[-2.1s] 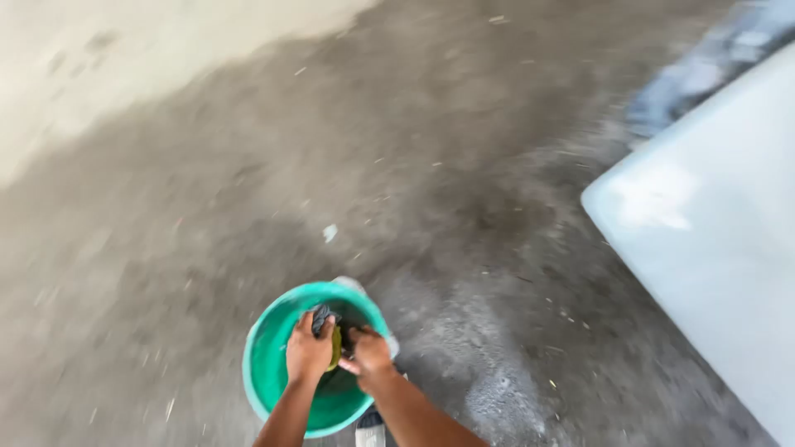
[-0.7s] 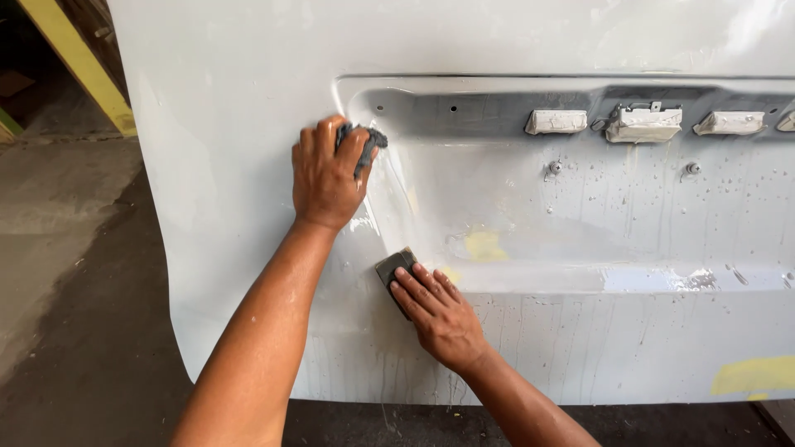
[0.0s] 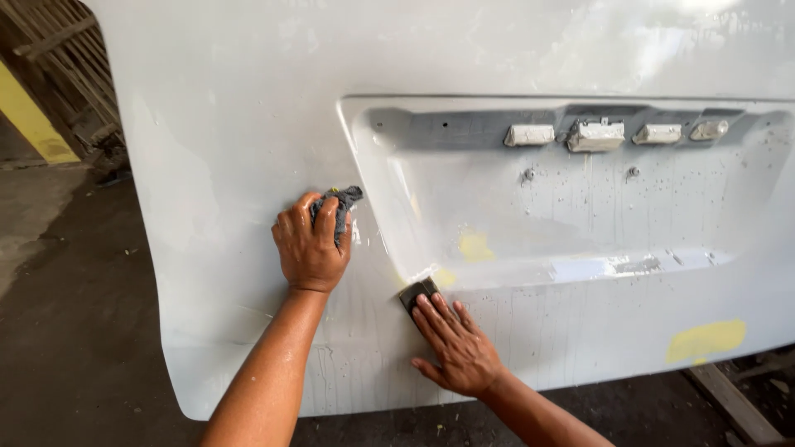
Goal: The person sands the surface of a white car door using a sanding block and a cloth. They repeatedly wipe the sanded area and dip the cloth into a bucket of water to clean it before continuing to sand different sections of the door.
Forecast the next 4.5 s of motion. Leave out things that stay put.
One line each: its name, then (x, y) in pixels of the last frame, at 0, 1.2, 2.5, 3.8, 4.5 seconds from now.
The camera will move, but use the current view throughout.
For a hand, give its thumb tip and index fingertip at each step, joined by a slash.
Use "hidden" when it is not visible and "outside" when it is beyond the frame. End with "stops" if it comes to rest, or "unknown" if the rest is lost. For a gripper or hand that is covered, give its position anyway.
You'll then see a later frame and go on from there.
dark sanding block: (421, 300) (380, 264) (390, 280) (414, 306) (387, 260)
left hand: (345, 215)/(332, 199) (342, 218)/(327, 200) (345, 230)/(332, 199) stops
right hand: (410, 358)/(414, 305) (376, 328)/(378, 272) (379, 341)/(383, 285) (398, 359)/(409, 306) (369, 323)/(384, 270)

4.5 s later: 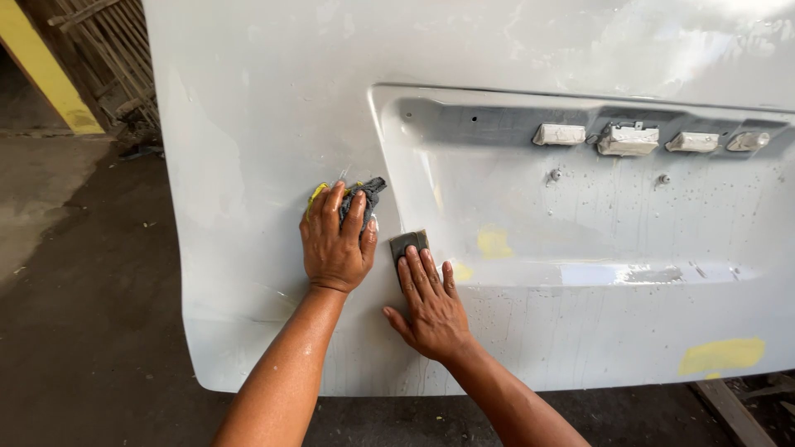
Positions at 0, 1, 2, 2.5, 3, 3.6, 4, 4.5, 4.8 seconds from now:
dark sanding block: (411, 255) (407, 259) (412, 264) (438, 273) (436, 271) (452, 276) (439, 273) (461, 266) (545, 253)
right hand: (389, 316)/(407, 264) (390, 322)/(403, 271) (401, 327)/(410, 275) (403, 325)/(439, 271) (384, 315)/(428, 267) (423, 319)/(450, 270) (405, 312)/(442, 266) (419, 300)/(457, 258) (501, 264)/(542, 240)

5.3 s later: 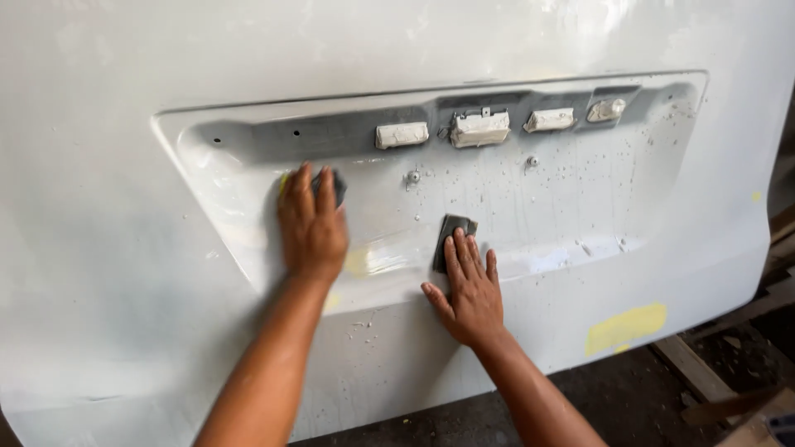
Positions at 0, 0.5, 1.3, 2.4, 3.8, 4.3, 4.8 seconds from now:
gray and yellow wadded cloth: (318, 190) (307, 206) (301, 250) (208, 230) (167, 232) (170, 230) (262, 242)
dark sanding block: (456, 243) (455, 245) (344, 268) (272, 194) (330, 289) (325, 305) (318, 302)
left hand: (339, 206)/(326, 169) (315, 219)/(317, 190) (308, 260)/(308, 232) (220, 241)/(203, 217) (180, 238)/(163, 217) (181, 237)/(168, 215) (267, 254)/(263, 229)
right hand: (426, 283)/(452, 238) (429, 288)/(450, 241) (335, 335)/(340, 271) (255, 261)/(267, 189) (334, 356)/(329, 286) (313, 364)/(326, 298) (302, 363)/(316, 301)

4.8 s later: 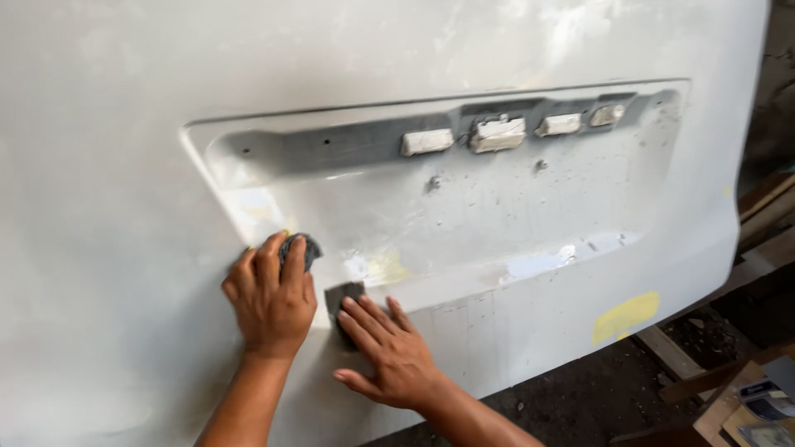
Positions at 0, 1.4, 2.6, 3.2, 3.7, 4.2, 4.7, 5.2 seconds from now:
gray and yellow wadded cloth: (294, 253) (415, 219) (409, 225) (406, 224) (409, 222) (410, 225) (403, 216) (410, 224)
dark sanding block: (348, 312) (460, 179) (534, 165) (461, 172) (480, 163) (465, 208) (493, 195) (516, 196)
left hand: (299, 265)/(295, 239) (425, 234)/(411, 207) (419, 236)/(408, 209) (420, 238)/(408, 209) (421, 236)/(407, 209) (422, 237)/(408, 208) (415, 235)/(400, 206) (422, 237)/(407, 211)
right hand: (337, 375)/(346, 310) (430, 229)/(449, 179) (499, 196)/(521, 162) (431, 217)/(457, 164) (455, 214)/(471, 159) (463, 268)/(460, 214) (496, 244)/(490, 197) (492, 242)/(505, 185)

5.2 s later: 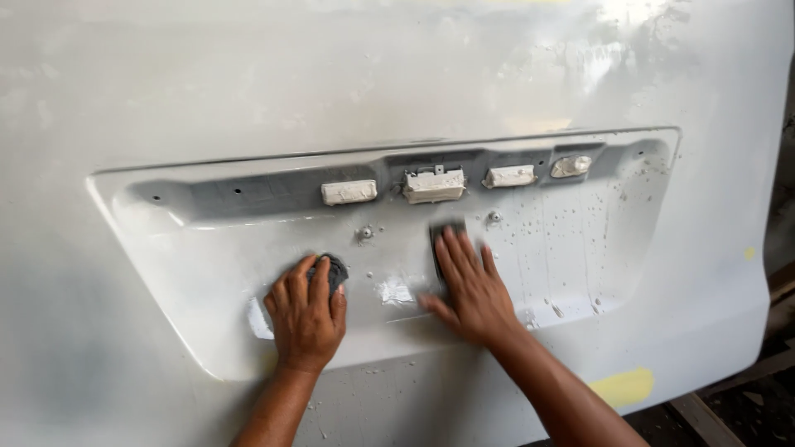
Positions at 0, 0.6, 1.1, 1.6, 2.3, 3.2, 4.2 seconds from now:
dark sanding block: (450, 250) (451, 227) (442, 263) (433, 282) (449, 224) (460, 245) (417, 251)
left hand: (338, 289)/(322, 261) (347, 293)/(334, 261) stops
right hand: (419, 299)/(439, 237) (411, 282)/(443, 224) (407, 321)/(436, 256) (406, 342)/(429, 277) (423, 281)/(439, 217) (429, 293)/(452, 231) (387, 308)/(409, 240)

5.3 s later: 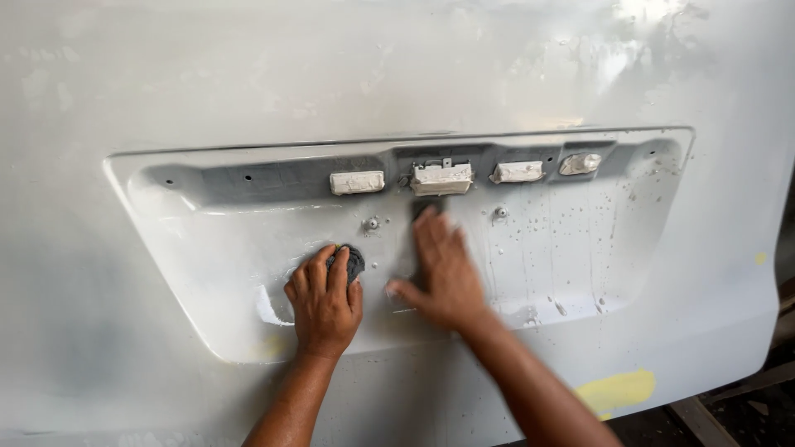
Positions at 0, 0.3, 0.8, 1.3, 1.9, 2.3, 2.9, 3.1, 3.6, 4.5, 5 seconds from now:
dark sanding block: (429, 226) (482, 269) (504, 296) (481, 312) (507, 309) (481, 286) (496, 245) (393, 255) (415, 263) (440, 297) (396, 260)
left hand: (356, 279)/(344, 250) (356, 280)/(345, 250) (356, 280)/(345, 250) (359, 283)/(350, 252) (358, 278)/(348, 249) (359, 280)/(347, 252) (360, 278)/(348, 250) (359, 282)/(346, 253) (357, 280)/(345, 249) (358, 283)/(348, 252) (341, 280)/(323, 249)
right hand: (385, 290)/(414, 222) (445, 327)/(465, 264) (478, 336)/(498, 287) (460, 354)/(475, 304) (476, 354)/(491, 302) (455, 333)/(473, 278) (442, 294)/(492, 238) (373, 336)/(396, 258) (404, 336)/(411, 269) (426, 363)/(434, 292) (381, 323)/(389, 258)

